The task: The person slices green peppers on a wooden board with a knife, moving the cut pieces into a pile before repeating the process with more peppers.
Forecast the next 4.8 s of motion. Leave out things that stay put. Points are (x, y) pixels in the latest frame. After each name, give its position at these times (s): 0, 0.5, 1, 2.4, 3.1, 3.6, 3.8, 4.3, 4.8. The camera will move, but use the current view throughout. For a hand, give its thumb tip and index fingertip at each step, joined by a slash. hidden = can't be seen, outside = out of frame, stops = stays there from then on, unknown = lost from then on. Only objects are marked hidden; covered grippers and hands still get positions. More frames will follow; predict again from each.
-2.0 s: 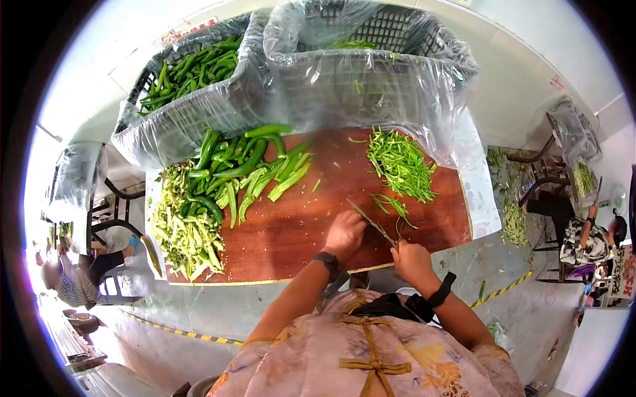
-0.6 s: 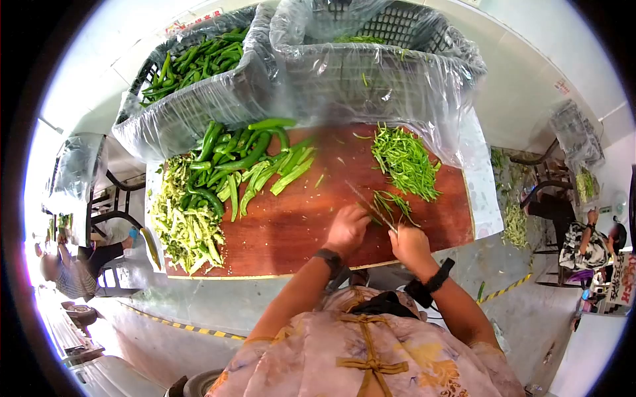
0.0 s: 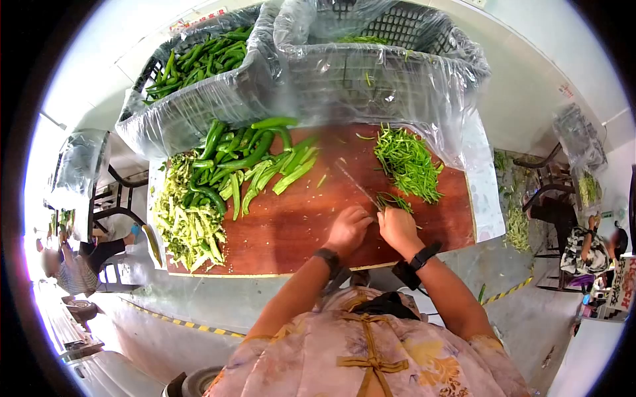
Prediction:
steel cleaver: (362, 190) (372, 217) (374, 213) (359, 194) (380, 247) (388, 196) (403, 172) (410, 166) (404, 219)
small bunch of green pepper strips: (395, 202) (395, 202) (395, 202) (395, 202) (395, 202) (404, 185) (416, 165) hidden hidden
left hand: (364, 225)/(369, 219) (362, 225)/(367, 220) (362, 225)/(367, 219) (363, 225)/(365, 221) (324, 222)/(328, 216) (313, 231)/(315, 225) (302, 230)/(304, 225) (286, 208)/(284, 198) (295, 184)/(293, 172)
right hand: (378, 214)/(387, 219) (390, 241)/(399, 244) (388, 234)/(397, 237) (370, 221)/(379, 226) (401, 268)/(408, 252) (402, 216)/(416, 200) (414, 189)/(425, 180) (425, 186)/(425, 192) (419, 240)/(422, 238)

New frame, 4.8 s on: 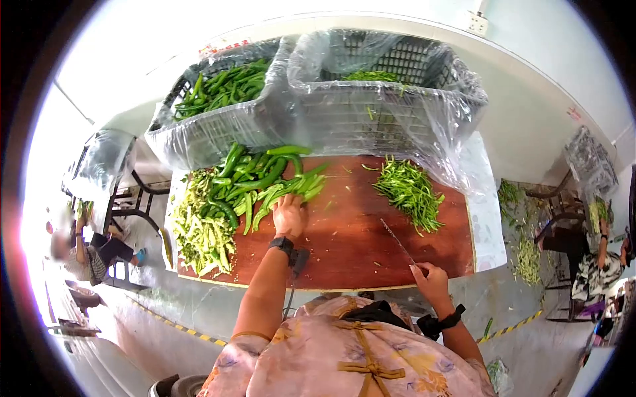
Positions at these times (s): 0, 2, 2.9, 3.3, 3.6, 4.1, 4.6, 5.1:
steel cleaver: (400, 245) (404, 239) (413, 237) (394, 265) (409, 244) (406, 235) (377, 247) (377, 246)
long green pepper piece: (290, 198) (343, 239) (342, 239) (343, 239) (345, 240) (366, 239) stops
right hand: (413, 265)/(418, 264) (411, 259)/(418, 262) (424, 260)/(427, 261) (417, 280)/(420, 281) (424, 265)/(427, 266) (417, 258)/(424, 259) (397, 268)/(404, 266) (397, 268)/(404, 268)

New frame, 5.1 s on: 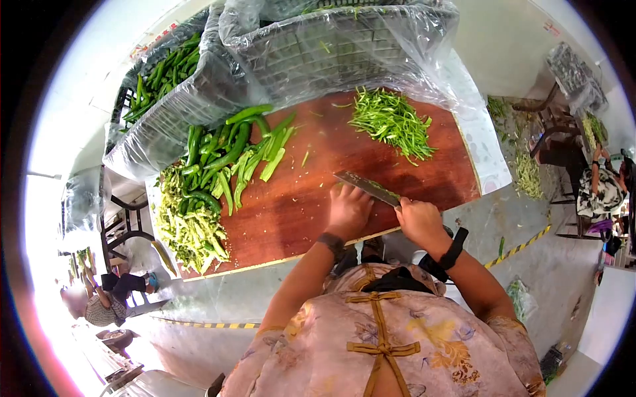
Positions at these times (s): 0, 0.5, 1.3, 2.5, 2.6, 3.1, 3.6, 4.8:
steel cleaver: (370, 189) (364, 171) (357, 167) (361, 181) (351, 172) (368, 189) (369, 171) (361, 187)
right hand: (398, 208)/(405, 205) (386, 187)/(392, 185) (381, 183)/(389, 184) (381, 199)/(390, 199) (371, 185)/(380, 186) (393, 207)/(402, 207) (387, 187)/(395, 189) (386, 206)/(394, 207)

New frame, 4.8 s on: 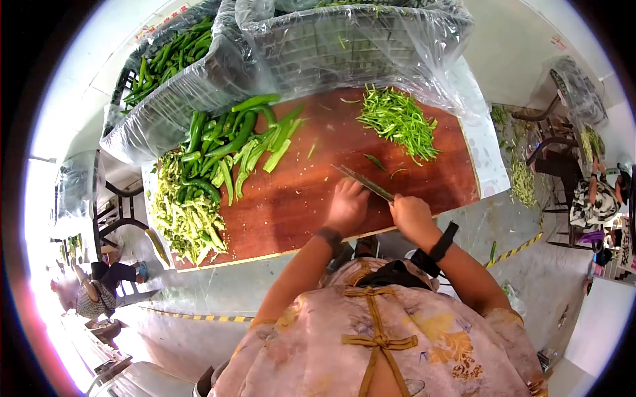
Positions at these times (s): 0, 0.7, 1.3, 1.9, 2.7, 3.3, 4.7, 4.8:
steel cleaver: (366, 184) (368, 187) (366, 187) (367, 171) (354, 176) (361, 187) (368, 187) (368, 186)
right hand: (390, 204)/(398, 205) (392, 206)/(401, 206) (391, 207)/(400, 206) (387, 189)/(395, 189) (379, 194)/(387, 194) (388, 207)/(396, 206) stops

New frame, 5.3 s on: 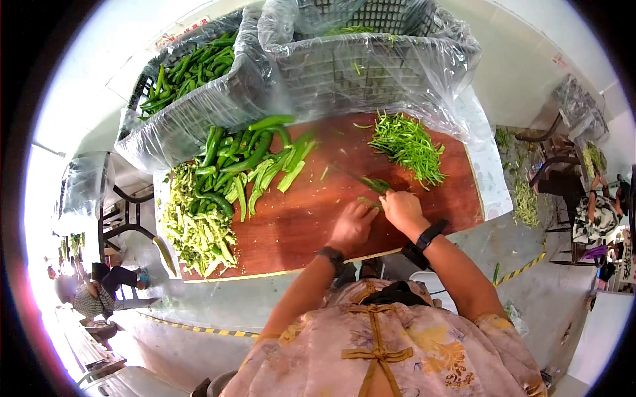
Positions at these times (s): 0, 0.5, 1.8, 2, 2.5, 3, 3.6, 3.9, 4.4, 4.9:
steel cleaver: (361, 181) (375, 208) (377, 210) (354, 189) (375, 209) (360, 183) (373, 210) (359, 200) (374, 210) (357, 188)
right hand: (381, 197)/(389, 199) (398, 227)/(406, 226) (397, 228)/(406, 228) (377, 205)/(387, 207) (397, 230)/(407, 230) (384, 205)/(394, 207) (395, 229)/(405, 229) (380, 216)/(390, 219) (394, 229)/(405, 230) (376, 206)/(387, 210)

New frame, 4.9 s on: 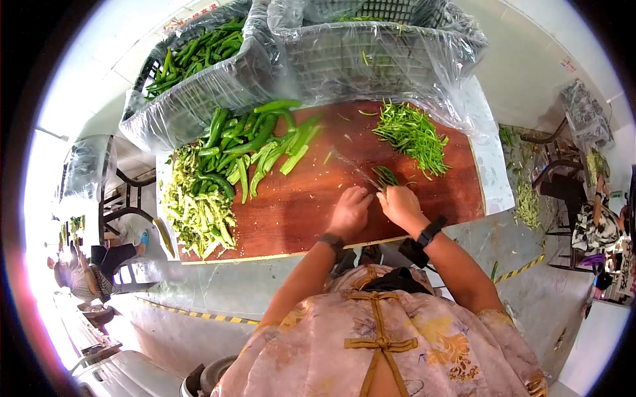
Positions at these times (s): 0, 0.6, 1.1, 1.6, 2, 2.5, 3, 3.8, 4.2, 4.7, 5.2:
steel cleaver: (360, 174) (361, 187) (368, 193) (359, 179) (362, 189) (367, 179) (380, 194) (355, 170) (368, 186) (354, 176) (403, 228)
left hand: (365, 205)/(371, 196) (363, 206)/(369, 197) (362, 207)/(368, 199) (362, 206)/(369, 195) (362, 205)/(369, 197) (361, 204)/(368, 193) (361, 205)/(366, 193) (361, 204)/(367, 195) (362, 204)/(365, 197) (361, 203)/(365, 196) (352, 197)/(359, 192)
right hand: (378, 193)/(389, 197) (379, 203)/(389, 205) (390, 213)/(400, 214) (380, 199)/(391, 203) (385, 210)/(395, 212) (390, 202)/(399, 206) (400, 219)/(410, 223) (371, 194)/(383, 199) (384, 212)/(395, 216) (371, 200)/(381, 205) (425, 250)/(431, 233)

